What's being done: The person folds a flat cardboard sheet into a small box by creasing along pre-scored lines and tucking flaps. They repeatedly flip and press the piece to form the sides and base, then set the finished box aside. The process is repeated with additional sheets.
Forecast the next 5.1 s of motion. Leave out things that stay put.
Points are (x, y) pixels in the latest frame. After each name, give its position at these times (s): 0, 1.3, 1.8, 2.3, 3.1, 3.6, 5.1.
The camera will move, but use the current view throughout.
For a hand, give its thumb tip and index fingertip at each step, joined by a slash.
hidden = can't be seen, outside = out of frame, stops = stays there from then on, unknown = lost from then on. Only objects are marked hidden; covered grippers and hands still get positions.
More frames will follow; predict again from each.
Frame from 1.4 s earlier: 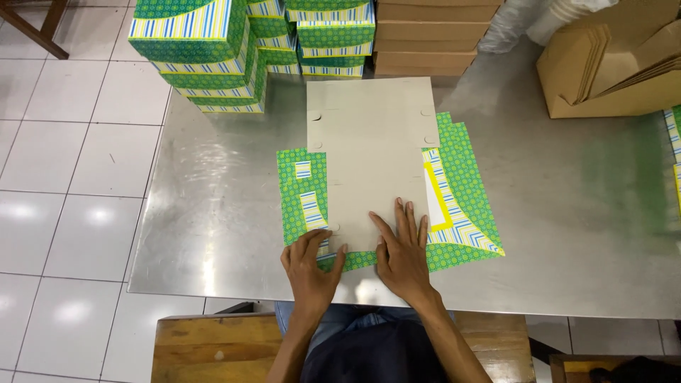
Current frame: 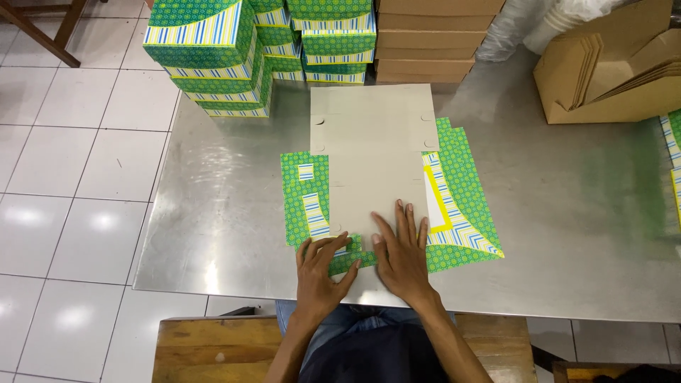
left hand: (358, 261)/(348, 234) (360, 253)/(356, 223) (358, 240)/(352, 220) (356, 255)/(354, 221) (353, 249)/(360, 232) (346, 262)/(348, 247) (430, 271)/(414, 226)
right hand: (375, 240)/(375, 211) (363, 249)/(383, 211) (363, 249)/(383, 211) (363, 250)/(383, 211) (378, 246)/(386, 217) (431, 247)/(413, 231) (415, 223)/(415, 202)

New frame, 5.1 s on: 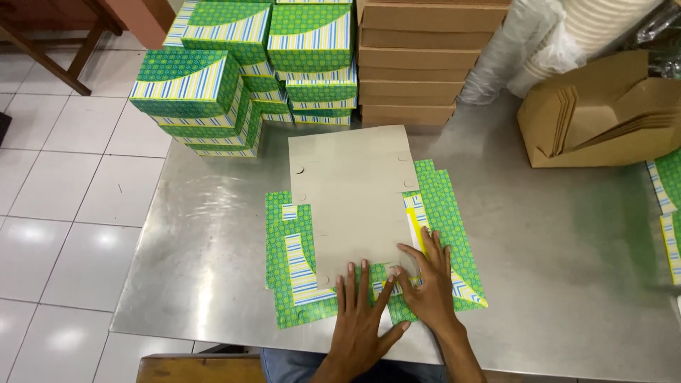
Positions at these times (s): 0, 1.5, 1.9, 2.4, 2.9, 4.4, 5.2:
left hand: (411, 320)/(394, 273) (409, 319)/(392, 274) (409, 320)/(392, 274) (409, 320)/(392, 274) (363, 310)/(352, 264) (336, 280)/(329, 247) (332, 266)/(326, 243)
right hand: (397, 268)/(397, 246) (399, 262)/(399, 238) (400, 268)/(396, 242) (399, 261)/(398, 239) (387, 265)/(373, 237) (339, 268)/(354, 231) (340, 268)/(354, 232)

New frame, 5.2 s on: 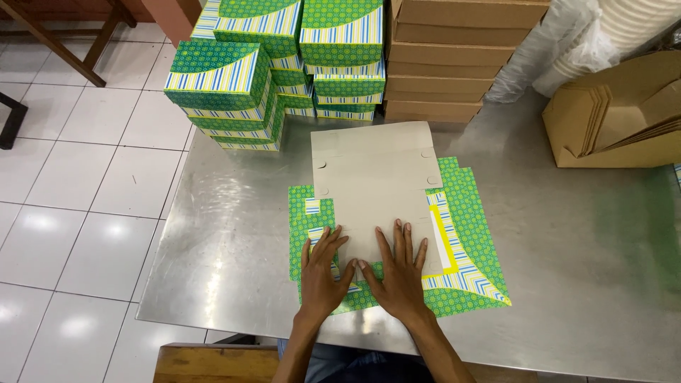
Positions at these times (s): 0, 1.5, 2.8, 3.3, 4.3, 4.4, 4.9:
cardboard box blank, grey inside and green patterned outside: (380, 206) (381, 209) (387, 217) (382, 212) (388, 229) (387, 225) (387, 220)
left hand: (354, 260)/(348, 238) (354, 292)/(363, 277) (348, 295)/(361, 293) (352, 295)/(363, 286) (366, 316)/(382, 299) (380, 314)/(380, 301) (431, 292)/(416, 246)
right hand: (362, 263)/(377, 227) (440, 285)/(440, 276) (450, 296)/(432, 288) (458, 286)/(439, 274) (430, 299)/(425, 288) (438, 297)/(438, 278) (447, 290)/(451, 263)

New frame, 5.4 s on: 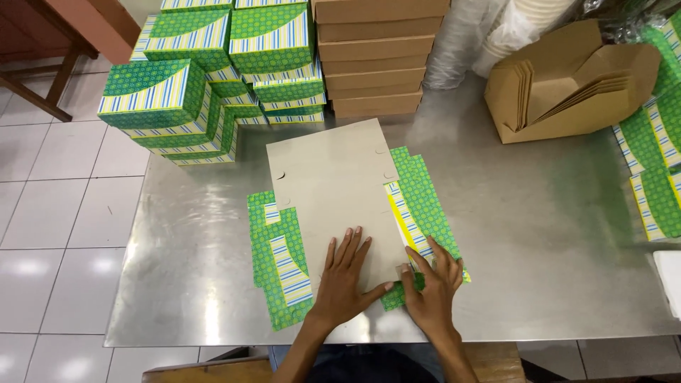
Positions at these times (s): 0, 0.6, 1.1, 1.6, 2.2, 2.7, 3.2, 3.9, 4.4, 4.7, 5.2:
cardboard box blank, grey inside and green patterned outside: (340, 211) (335, 216) (331, 221) (332, 221) (331, 222) (332, 221) (330, 220) (334, 219) stops
left hand: (391, 285)/(370, 238) (385, 286)/(370, 250) (386, 299)/(386, 275) (379, 277)/(377, 248) (374, 273)/(374, 243) (377, 273)/(369, 237) (385, 277)/(368, 236) (380, 282)/(367, 237) stops
right hand: (406, 269)/(406, 250) (411, 265)/(401, 252) (416, 265)/(398, 253) (385, 281)/(380, 268) (397, 276)/(394, 254) (377, 253)/(396, 224) (370, 229)/(391, 197) (378, 263)/(390, 219) (381, 264)/(394, 238) (373, 234)/(389, 212) (373, 242)/(387, 217)

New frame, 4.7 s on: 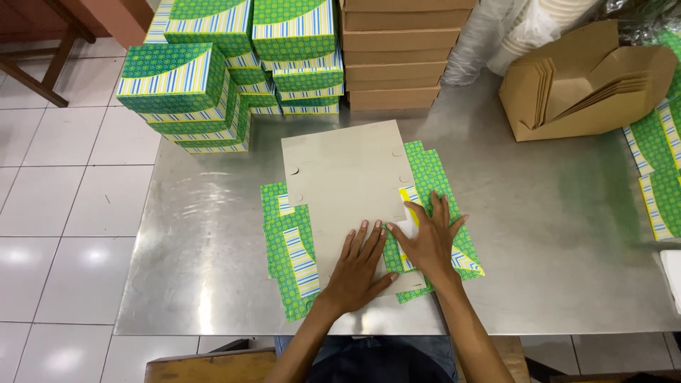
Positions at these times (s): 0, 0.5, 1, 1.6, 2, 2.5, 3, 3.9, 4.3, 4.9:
left hand: (399, 274)/(386, 231) (400, 273)/(386, 229) (397, 273)/(385, 230) (366, 254)/(361, 223) (321, 277)/(292, 244) (329, 282)/(309, 247) (342, 283)/(325, 251) (342, 279)/(320, 241) (347, 279)/(340, 250) (335, 266)/(335, 244)
right hand: (389, 226)/(405, 204) (390, 233)/(404, 209) (401, 268)/(408, 237) (389, 242)/(373, 212) (381, 246)/(360, 218) (380, 244)/(360, 218) (381, 244)/(360, 218) (381, 244)/(361, 218) (353, 244)/(357, 218) (342, 260)/(357, 215)

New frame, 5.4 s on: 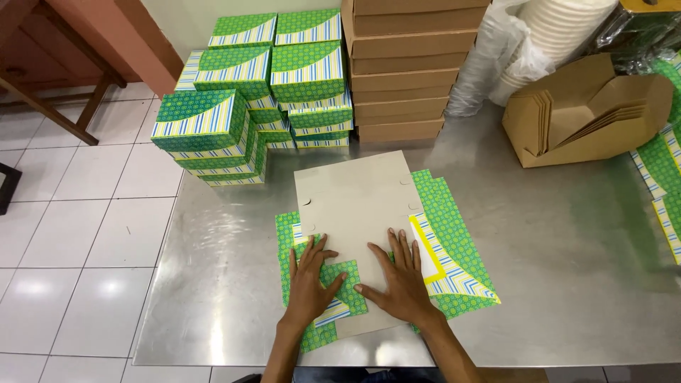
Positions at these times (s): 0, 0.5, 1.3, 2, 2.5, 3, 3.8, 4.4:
cardboard box blank, grey inside and green patterned outside: (362, 242) (362, 241) (359, 242) (361, 241) (361, 241) (362, 242) (364, 244) (374, 233)
left hand: (345, 275)/(338, 257) (353, 300)/(340, 254) (346, 278)/(340, 253) (353, 308)/(341, 250) (357, 310)/(341, 248) (344, 272)/(341, 249) (343, 303)/(340, 269) (336, 274)/(326, 272)
right hand: (356, 286)/(368, 243) (356, 286)/(369, 243) (356, 286)/(369, 242) (355, 286)/(370, 243) (356, 287)/(369, 242) (356, 286)/(369, 242) (434, 282)/(413, 269) (423, 272)/(432, 277)

